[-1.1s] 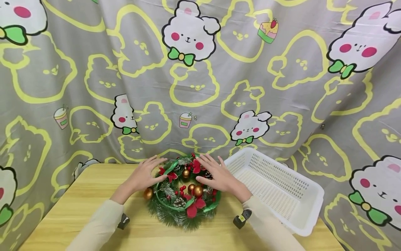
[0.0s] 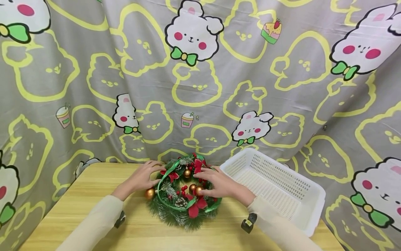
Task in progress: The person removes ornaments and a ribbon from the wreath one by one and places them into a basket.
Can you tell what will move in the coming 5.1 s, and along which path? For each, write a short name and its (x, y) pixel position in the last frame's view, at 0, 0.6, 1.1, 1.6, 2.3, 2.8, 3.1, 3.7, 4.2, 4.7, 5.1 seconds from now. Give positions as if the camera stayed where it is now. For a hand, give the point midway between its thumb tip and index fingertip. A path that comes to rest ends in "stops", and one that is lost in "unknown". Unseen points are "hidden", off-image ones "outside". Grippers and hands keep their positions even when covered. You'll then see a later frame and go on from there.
gold ball ornament: (200, 191) (200, 191) (200, 191) (201, 190) (209, 185) (215, 185) (217, 183) (215, 179) (219, 180) (223, 181) (226, 186)
right hand: (196, 186) (197, 191) (196, 193) (198, 192) (206, 188) (212, 188) (215, 184) (212, 180) (218, 182) (222, 184) (226, 189)

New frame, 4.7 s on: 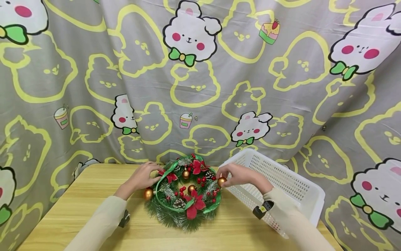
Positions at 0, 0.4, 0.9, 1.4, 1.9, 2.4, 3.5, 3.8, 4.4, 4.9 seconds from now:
gold ball ornament: (222, 182) (225, 187) (214, 171) (231, 150) (251, 148) (252, 161) (251, 171) (251, 173) stops
right hand: (221, 185) (224, 190) (213, 174) (231, 152) (252, 148) (252, 162) (251, 173) stops

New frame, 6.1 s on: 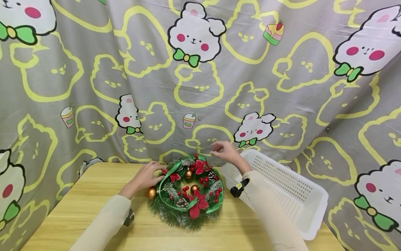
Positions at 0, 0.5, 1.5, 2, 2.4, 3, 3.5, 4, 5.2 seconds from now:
gold ball ornament: (189, 174) (189, 174) (189, 174) (189, 174) (188, 174) (186, 166) (189, 161) (190, 159) (195, 159)
right hand: (211, 151) (191, 164) (187, 176) (188, 175) (187, 176) (186, 168) (189, 164) (188, 162) (193, 160)

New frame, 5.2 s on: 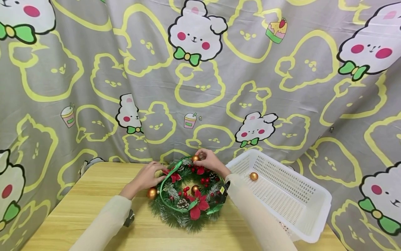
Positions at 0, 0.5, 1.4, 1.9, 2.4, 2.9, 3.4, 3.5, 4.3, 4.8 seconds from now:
gold ball ornament: (195, 159) (197, 161) (186, 158) (189, 164) (195, 161) (209, 153) (238, 147) (244, 148) (267, 163) (267, 172)
right hand: (194, 161) (196, 163) (185, 159) (189, 165) (194, 162) (209, 154) (239, 148) (245, 149) (269, 163) (270, 173)

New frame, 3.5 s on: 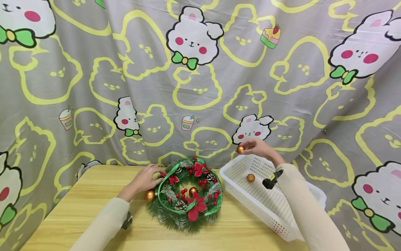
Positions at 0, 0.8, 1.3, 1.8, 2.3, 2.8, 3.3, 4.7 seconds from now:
gold ball ornament: (241, 149) (263, 164) (263, 172) (261, 179) (260, 181) stops
right hand: (242, 150) (265, 164) (266, 174) (264, 181) (262, 183) (263, 184) (262, 184) (231, 158)

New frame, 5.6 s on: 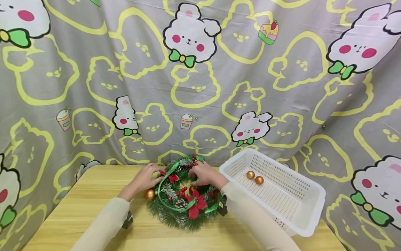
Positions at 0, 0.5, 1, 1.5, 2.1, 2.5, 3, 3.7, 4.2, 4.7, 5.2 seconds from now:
gold ball ornament: (192, 190) (193, 190) (192, 189) (191, 185) (192, 180) (195, 177) (199, 175) (202, 170) (207, 162) (224, 152) (248, 150)
right hand: (189, 183) (189, 191) (190, 190) (188, 187) (190, 182) (191, 178) (195, 177) (199, 171) (206, 164) (222, 153) (248, 150)

